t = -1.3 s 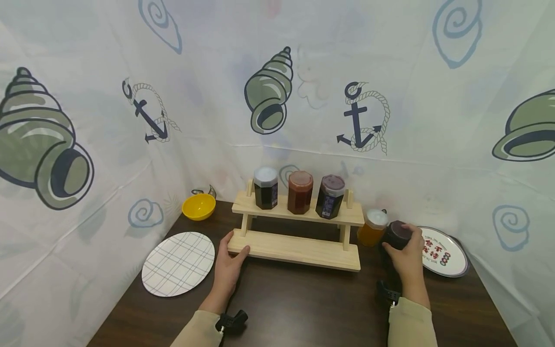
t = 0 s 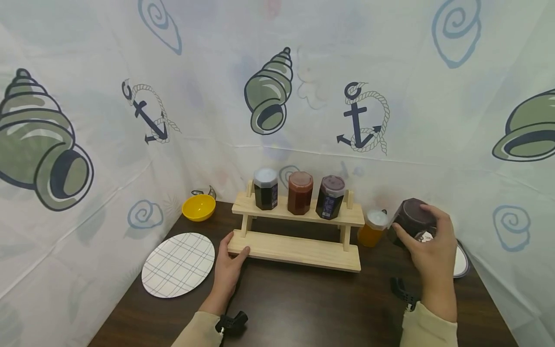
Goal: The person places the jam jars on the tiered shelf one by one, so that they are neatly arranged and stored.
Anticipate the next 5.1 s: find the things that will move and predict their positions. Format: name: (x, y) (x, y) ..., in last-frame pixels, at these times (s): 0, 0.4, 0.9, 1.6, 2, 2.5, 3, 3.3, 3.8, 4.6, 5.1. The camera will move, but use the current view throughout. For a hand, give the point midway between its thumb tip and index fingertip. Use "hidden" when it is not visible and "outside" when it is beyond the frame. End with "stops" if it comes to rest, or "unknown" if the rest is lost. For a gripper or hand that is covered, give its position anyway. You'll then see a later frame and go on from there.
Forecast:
dark jam jar with dark purple lid: (410, 220) (389, 218) (351, 221) (309, 235) (302, 240) (300, 241) (296, 238) stops
right hand: (400, 216) (380, 216) (342, 222) (299, 232) (293, 236) (296, 237) (292, 235) (292, 234) (292, 235) (318, 230) (374, 213)

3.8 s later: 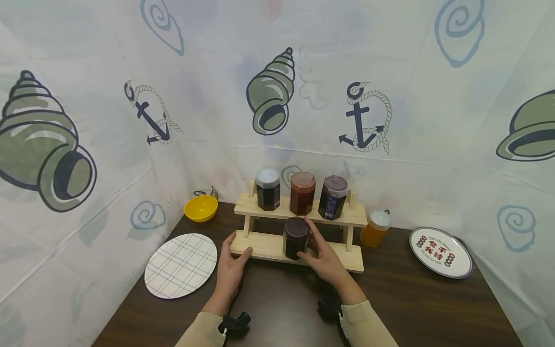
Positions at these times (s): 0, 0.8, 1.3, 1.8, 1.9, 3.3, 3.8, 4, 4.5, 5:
orange jam jar with white lid: (376, 229) (376, 229) (376, 229) (376, 229) (376, 229) (375, 229) (377, 234) (379, 235) (384, 235) (385, 236)
right hand: (294, 235) (321, 231) (377, 214) (383, 209) (383, 211) (366, 221) (371, 226) (373, 226) (376, 226) (379, 228)

